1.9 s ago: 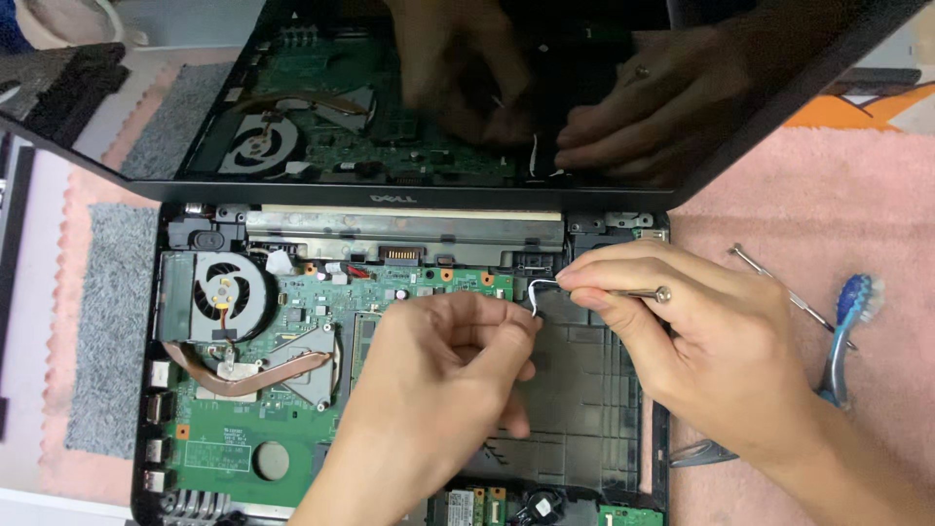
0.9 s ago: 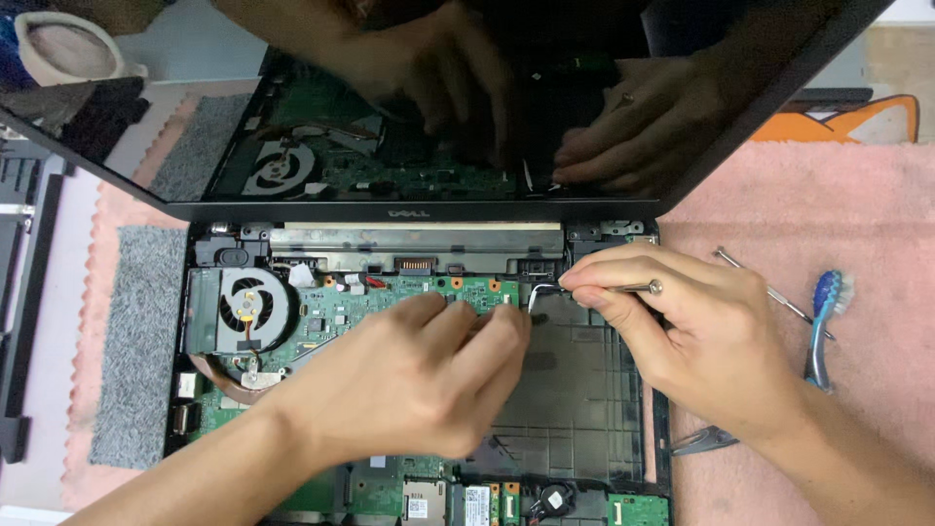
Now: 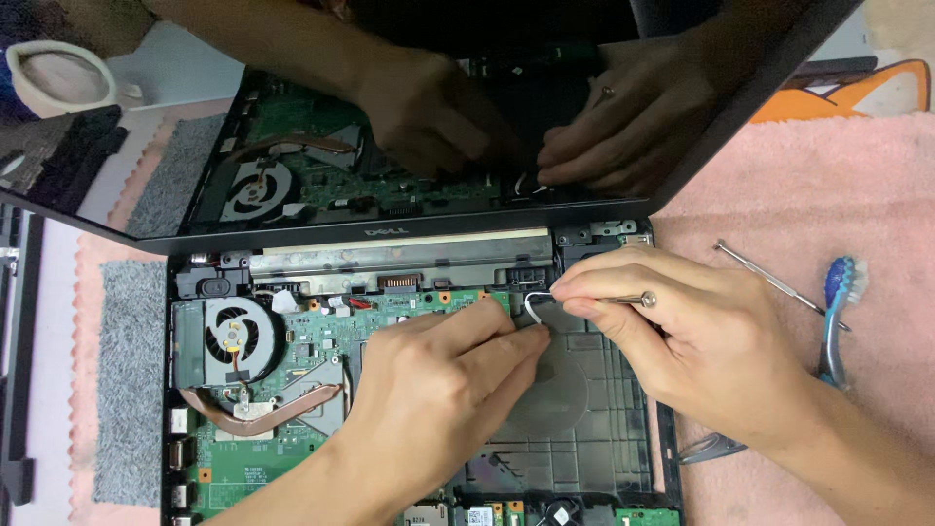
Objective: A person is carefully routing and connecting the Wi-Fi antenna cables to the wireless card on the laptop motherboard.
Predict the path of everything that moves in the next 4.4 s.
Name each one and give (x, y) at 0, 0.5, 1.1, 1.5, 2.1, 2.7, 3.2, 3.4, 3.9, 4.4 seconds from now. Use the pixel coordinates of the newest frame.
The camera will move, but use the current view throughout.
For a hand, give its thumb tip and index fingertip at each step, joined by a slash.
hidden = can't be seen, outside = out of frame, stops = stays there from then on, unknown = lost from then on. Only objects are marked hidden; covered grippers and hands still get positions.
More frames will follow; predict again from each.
left hand: (535, 345)/(543, 333) (498, 349)/(496, 353) (480, 338)/(470, 368) (479, 345)/(471, 374) (478, 339)/(466, 378) (483, 345)/(478, 375) (497, 345)/(490, 364) (500, 348)/(494, 364) (498, 395)/(507, 432) (542, 408)/(531, 421)
right hand: (580, 296)/(569, 295) (582, 293)/(570, 296) (579, 305)/(561, 305) (575, 319)/(558, 319) (570, 314)/(555, 321) (571, 317)/(559, 322) stops

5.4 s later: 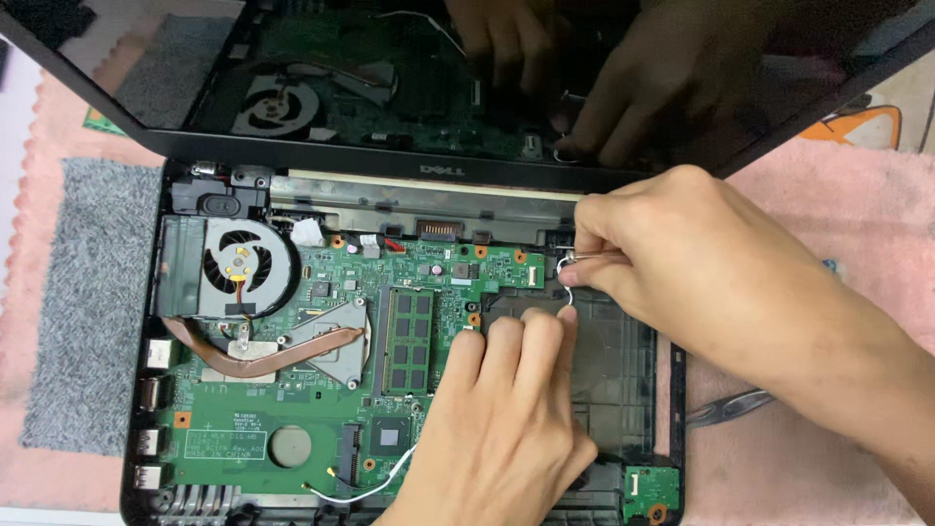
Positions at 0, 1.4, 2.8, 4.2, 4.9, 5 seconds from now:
black and white Wi-Fi antenna cables: (568, 297) (578, 310) (577, 319) (572, 289) stops
silver precision screwdriver: (584, 257) (541, 278) (566, 254) (596, 254) (606, 253) (604, 252)
left hand: (566, 395)/(565, 305) (605, 372)/(576, 315) (537, 339)/(525, 373) (555, 277)/(528, 285) stops
right hand: (575, 274)/(607, 274) (644, 302)/(634, 297) (605, 284)/(631, 284) (602, 288)/(638, 296) (598, 285)/(634, 300) (593, 286)/(637, 299)

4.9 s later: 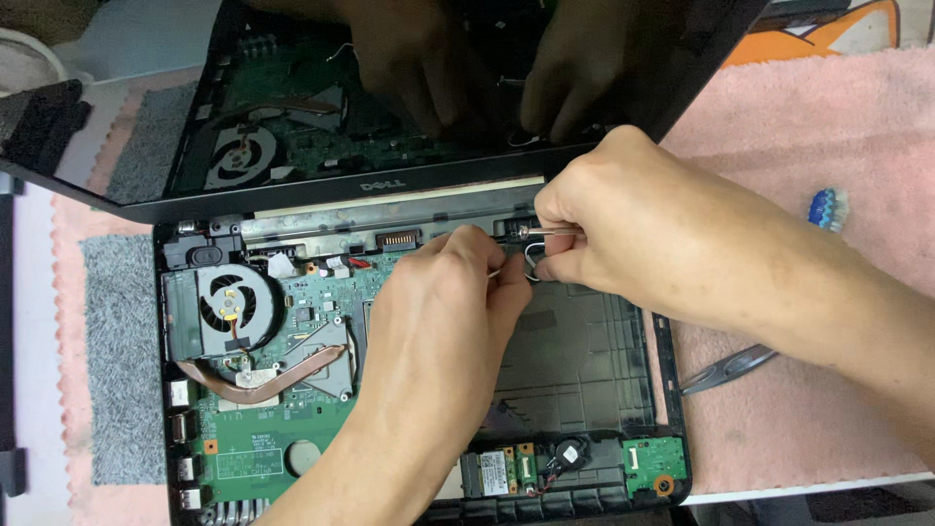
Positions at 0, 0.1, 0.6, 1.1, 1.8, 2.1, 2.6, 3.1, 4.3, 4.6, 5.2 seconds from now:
black and white Wi-Fi antenna cables: (530, 273) (529, 273) (523, 277) (523, 271) (506, 282) (502, 283) (499, 282) (494, 287) (462, 288) (465, 291) (466, 298)
silver precision screwdriver: (555, 231) (554, 229) (542, 244) (568, 238) (537, 224) (547, 220) (538, 214) (518, 216) (531, 317) (527, 324) (540, 347)
left hand: (517, 266)/(488, 278) (515, 266)/(487, 277) (510, 269)/(495, 290) (510, 260)/(491, 272) (482, 286)/(469, 329) (481, 299)/(456, 344) (480, 302)/(458, 319) (460, 298)/(458, 316) (447, 301)/(414, 357) (454, 326)/(425, 371) (453, 331)/(418, 378)
right hand: (555, 264)/(590, 273) (551, 266)/(593, 271) (566, 259)/(594, 278) (534, 274)/(599, 278) (556, 272)/(576, 278) (539, 273)/(580, 281) (517, 273)/(566, 272) (522, 278)/(557, 260) (512, 313)/(483, 290) (518, 312)/(481, 291) (535, 319)/(492, 283)

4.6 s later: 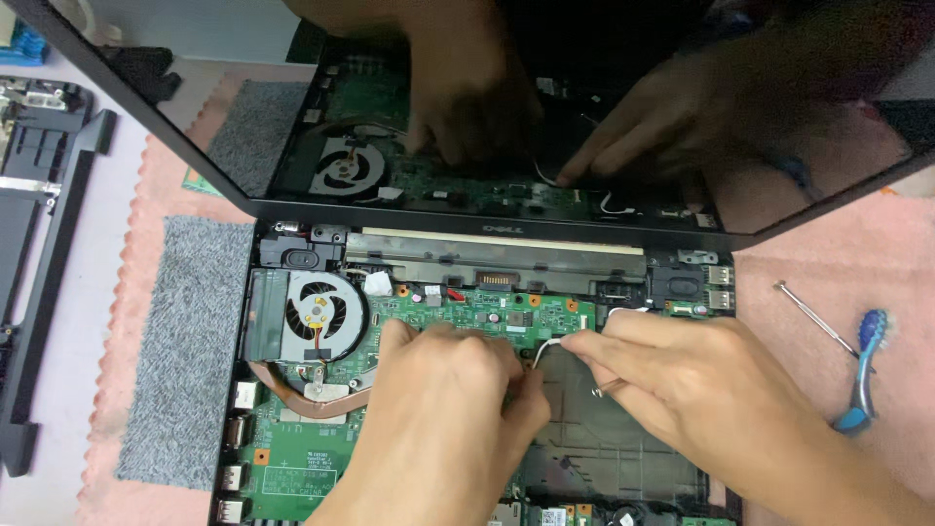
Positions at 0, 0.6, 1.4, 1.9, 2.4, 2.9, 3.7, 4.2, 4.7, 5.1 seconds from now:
black and white Wi-Fi antenna cables: (548, 343) (540, 348) (536, 348) (536, 349) (539, 347) (542, 368) (541, 347) (536, 348) (527, 346) (528, 345)
silver precision screwdriver: (608, 387) (606, 410) (573, 439) (577, 441) (579, 439) (584, 441) (575, 456) hidden hidden hidden
left hand: (532, 376)/(496, 416) (528, 380)/(488, 421) (526, 370)/(495, 408) (540, 403)/(512, 425) (537, 437)/(559, 416) (548, 424)/(550, 414) (562, 421)/(568, 423) (563, 434)/(573, 422) (572, 433)/(584, 409) (551, 438)/(571, 430)
right hand: (599, 374)/(564, 347) (601, 381)/(565, 337) (587, 437)/(551, 352) (594, 421)/(535, 360) (584, 408)/(542, 356) (567, 404)/(540, 361) (557, 416)/(538, 362) (567, 393)/(541, 370) (554, 393)/(528, 362) (563, 414)/(536, 359)

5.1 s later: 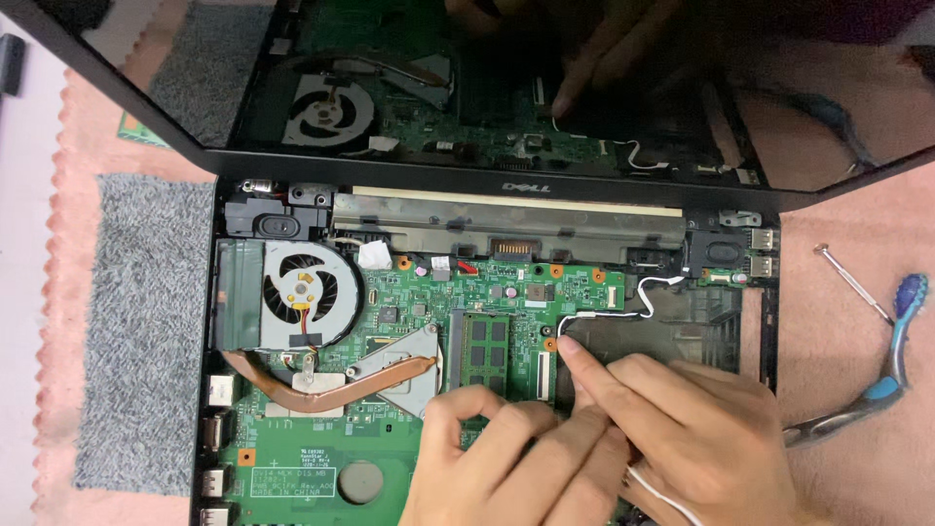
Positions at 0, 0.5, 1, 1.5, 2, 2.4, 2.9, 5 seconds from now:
black and white Wi-Fi antenna cables: (561, 327) (558, 340) (561, 355) (564, 364) (562, 371) (562, 370) (569, 373) (563, 396)
silver precision screwdriver: hidden hidden hidden hidden (638, 519) (643, 490) outside hidden
left hand: (602, 441)/(620, 428) (580, 436)/(595, 436) (579, 446)/(600, 426) (551, 466)/(571, 446) (528, 462)/(536, 459) (529, 456)/(528, 460) (512, 433)/(562, 389) (530, 399)/(601, 403)
right hand: (599, 403)/(566, 341) (606, 390)/(562, 358) (604, 445)/(568, 380) (592, 434)/(571, 398) (591, 438)/(569, 425) (596, 433)/(563, 424) (623, 479)/(565, 417) (866, 384)/(820, 289)

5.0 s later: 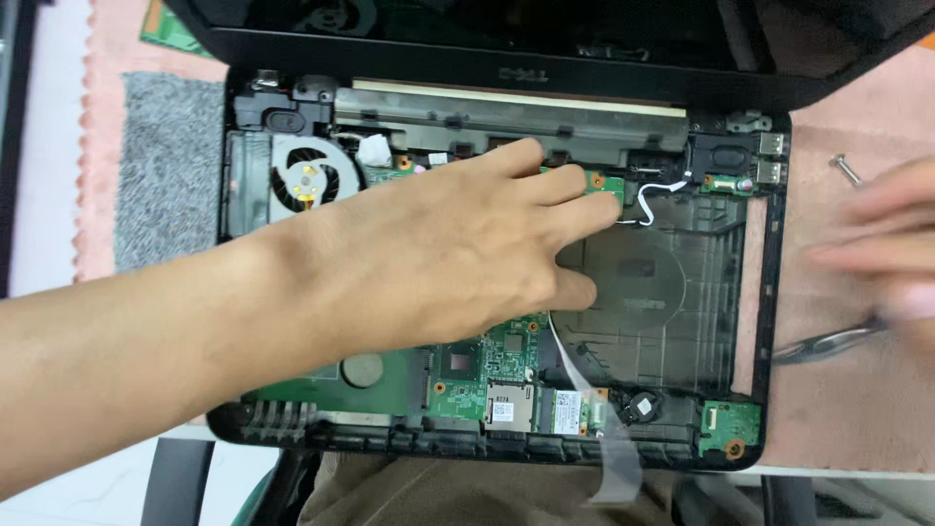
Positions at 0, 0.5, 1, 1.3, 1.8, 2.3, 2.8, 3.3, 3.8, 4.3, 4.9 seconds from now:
black and white Wi-Fi antenna cables: (554, 321) (554, 321) (554, 321) (551, 263) (553, 262) (555, 263) (555, 275) (551, 277) (553, 276) (555, 261) (552, 266)
silver precision screwdriver: hidden (692, 300) (666, 290) (625, 277) (634, 254) (656, 267) (638, 333) (624, 389) (609, 406) (638, 415) (603, 426)
left hand: (523, 280)/(596, 292) (401, 305)/(455, 282) (397, 332)/(427, 297) (404, 331)/(430, 295) (402, 328)/(430, 296) (400, 333)/(428, 296) (500, 350)/(502, 331) (516, 343)/(526, 317) (561, 380)/(564, 328) (574, 380)/(546, 345) (577, 382)/(565, 320)
right hand: (881, 292)/(839, 202) (640, 300)/(608, 293) (614, 294)/(588, 288) (591, 280)/(565, 290) (589, 270)/(567, 276) (596, 284)/(573, 291) (521, 503)/(574, 365) (607, 367)/(590, 339) (606, 378)/(595, 353) (638, 393)/(591, 350) (629, 404)/(604, 356)

